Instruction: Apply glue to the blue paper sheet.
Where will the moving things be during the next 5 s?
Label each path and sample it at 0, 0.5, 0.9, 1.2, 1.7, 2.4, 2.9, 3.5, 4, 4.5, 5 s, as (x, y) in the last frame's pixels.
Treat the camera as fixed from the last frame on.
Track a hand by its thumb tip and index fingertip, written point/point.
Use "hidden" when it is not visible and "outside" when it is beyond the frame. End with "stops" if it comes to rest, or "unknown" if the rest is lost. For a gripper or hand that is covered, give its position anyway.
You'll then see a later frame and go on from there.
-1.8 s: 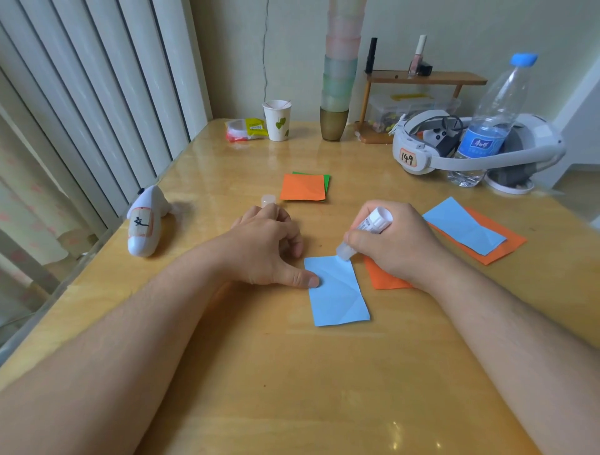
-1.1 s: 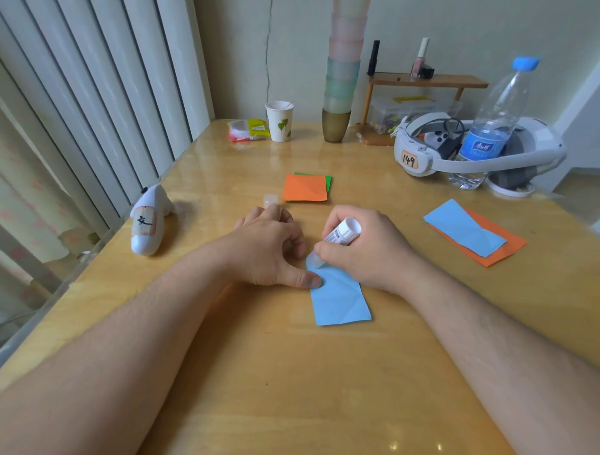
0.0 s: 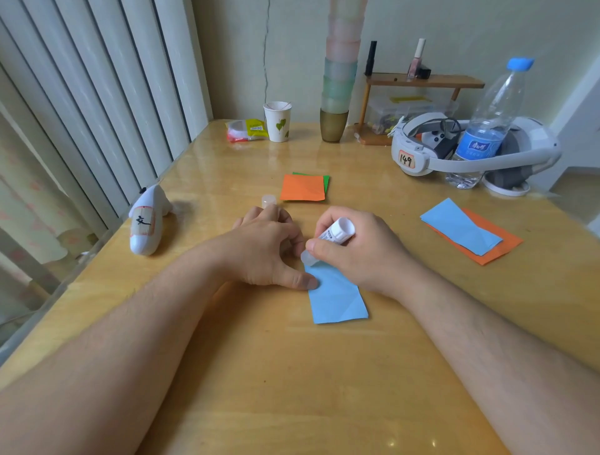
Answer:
white glue stick: (328, 240) (357, 241) (361, 230) (325, 243) (340, 241) (333, 237) (329, 245) (357, 241) (324, 246) (343, 246) (355, 244)
left hand: (316, 286)/(295, 259) (316, 287)/(297, 260) (316, 285)/(296, 259) (322, 291)/(300, 250) (322, 293)/(301, 252) (322, 292)/(302, 251) (320, 295)/(304, 252) (320, 295)/(303, 253) (321, 294)/(311, 247) (320, 295)/(306, 254) (321, 297)/(311, 253)
right hand: (307, 242)/(323, 242) (342, 251)/(352, 246) (346, 233)/(356, 230) (300, 234)/(323, 242) (321, 242)/(342, 239) (308, 232)/(329, 239) (308, 246)/(329, 245) (340, 240)/(359, 242) (301, 244)/(323, 247) (322, 248)/(344, 246) (337, 245)/(358, 243)

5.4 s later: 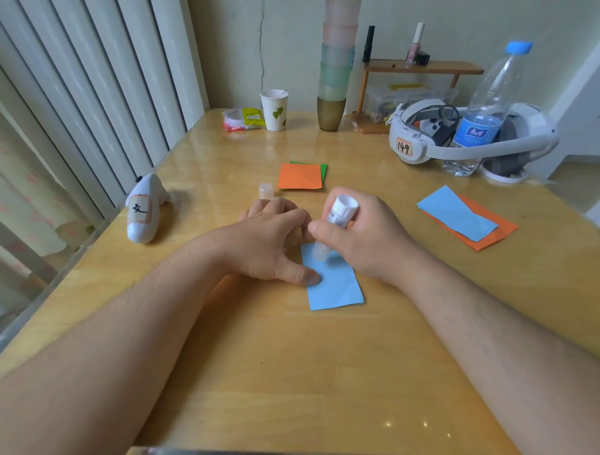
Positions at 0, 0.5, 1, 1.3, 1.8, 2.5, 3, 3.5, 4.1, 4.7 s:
white glue stick: (335, 225) (326, 237) (353, 232) (353, 223) (321, 240) (358, 231) (324, 240) (334, 242) (356, 241) (323, 247)
left hand: (319, 282)/(314, 242) (315, 286)/(316, 241) (314, 287)/(310, 242) (315, 286)/(310, 243) (318, 288)/(313, 235) (317, 289)/(313, 238) (318, 294)/(313, 238) (318, 296)/(315, 240) stops
right hand: (310, 225)/(331, 228) (304, 240)/(326, 238) (333, 234)/(356, 231) (330, 220)/(349, 225) (299, 245)/(321, 241) (338, 232)/(362, 230) (300, 242)/(321, 242) (312, 248)/(333, 244) (335, 247)/(357, 243) (300, 252)/(321, 249)

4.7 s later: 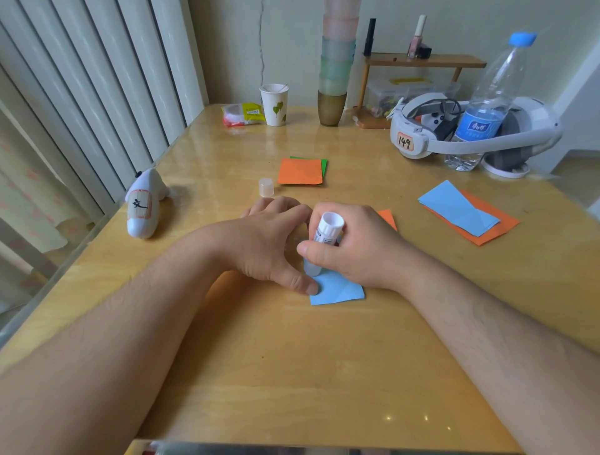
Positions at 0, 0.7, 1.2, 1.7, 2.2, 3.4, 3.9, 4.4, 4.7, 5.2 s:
white glue stick: (323, 241) (354, 238) (336, 239) (323, 244) (353, 241) (327, 249) (357, 244) (338, 243) (327, 253) (338, 253)
left hand: (315, 293)/(317, 231) (315, 293)/(318, 236) (312, 298)/(321, 237) (313, 298)/(318, 230) (312, 296)/(322, 234) (310, 264)/(308, 228) stops
right hand: (300, 247)/(321, 243) (332, 247)/(356, 240) (309, 243)/(333, 241) (300, 252)/(321, 247) (334, 250)/(352, 243) (303, 259)/(326, 253) (334, 251)/(356, 245) (317, 250)/(329, 248) (305, 261)/(320, 257) (316, 266)/(334, 259)

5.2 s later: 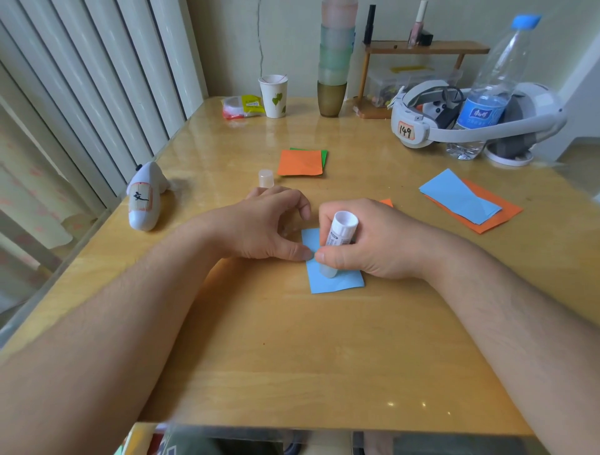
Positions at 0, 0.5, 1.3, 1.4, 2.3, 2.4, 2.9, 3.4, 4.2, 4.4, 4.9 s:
white glue stick: (337, 242) (358, 239) (328, 244) (326, 245) (359, 241) (361, 240) (337, 244) (338, 249) (364, 227) (350, 234) (328, 254)
left hand: (310, 253)/(308, 218) (309, 254)/(308, 219) (310, 255)/(309, 219) (309, 258)/(310, 219) (311, 259)/(308, 220) (312, 259)/(309, 220) (312, 261)/(310, 222) (312, 265)/(311, 222) (312, 264)/(311, 222) (313, 265)/(310, 224) (308, 267)/(312, 224)
right hand: (315, 255)/(333, 248) (342, 252)/(353, 245) (305, 252)/(320, 248) (301, 254)/(318, 250) (345, 255)/(354, 247) (346, 252)/(357, 244) (315, 253)/(326, 251) (317, 262)/(333, 255) (342, 236)/(358, 235) (327, 243)/(341, 242) (306, 267)/(314, 262)

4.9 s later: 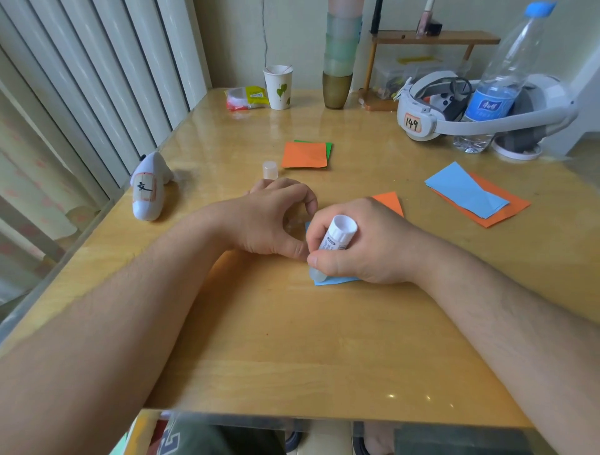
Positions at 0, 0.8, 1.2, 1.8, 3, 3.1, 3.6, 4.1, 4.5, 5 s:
white glue stick: (333, 246) (369, 241) (351, 234) (347, 248) (330, 228) (323, 229) (314, 207) (320, 183) (314, 200) (323, 234)
left hand: (312, 259)/(317, 216) (317, 258)/(314, 215) (317, 258)/(316, 216) (317, 264)/(317, 219) (292, 238)/(312, 203) (291, 232)/(307, 199) (276, 213)/(297, 190) (280, 211)/(296, 189) (296, 210)/(299, 204) (307, 219)/(307, 205)
right hand: (310, 258)/(318, 254) (352, 258)/(361, 253) (329, 247)/(341, 245) (328, 266)/(338, 257) (310, 238)/(322, 227) (302, 240)/(317, 226) (296, 218)/(316, 210) (302, 183)/(322, 183) (296, 203)/(316, 204) (302, 248)/(318, 239)

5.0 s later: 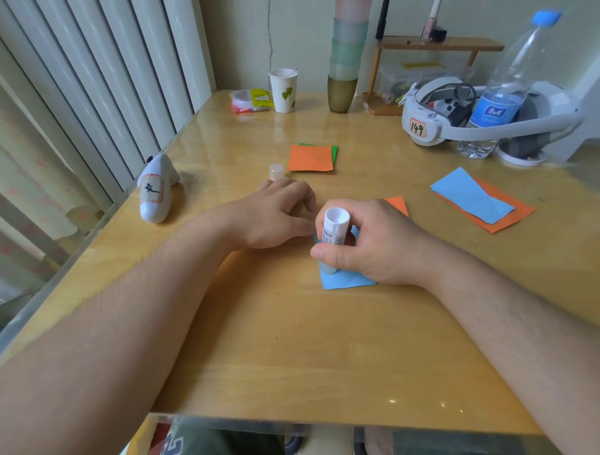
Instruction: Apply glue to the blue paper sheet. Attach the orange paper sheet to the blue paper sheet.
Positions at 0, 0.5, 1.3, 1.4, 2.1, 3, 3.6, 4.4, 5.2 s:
white glue stick: (333, 238) (335, 244) (332, 151) (298, 136) (258, 166) stops
orange rectangular paper sheet: (394, 214) (394, 214) (394, 214) (394, 214) (397, 223) (352, 209) (354, 236) (347, 243) (348, 243)
left hand: (314, 222)/(314, 208) (297, 211)/(311, 205) (336, 146)/(342, 152) (306, 137)/(311, 140) (277, 171)/(263, 155) (327, 207)/(336, 205) (337, 243)/(346, 221) (339, 269)/(337, 223) (340, 274)/(340, 227)
right hand: (312, 252)/(327, 242) (314, 253)/(325, 242) (360, 147)/(349, 173) (363, 157)/(365, 170) (380, 214)/(396, 207) (347, 196)/(367, 192) (357, 254)/(354, 232) (349, 262)/(353, 243) (351, 269)/(350, 247)

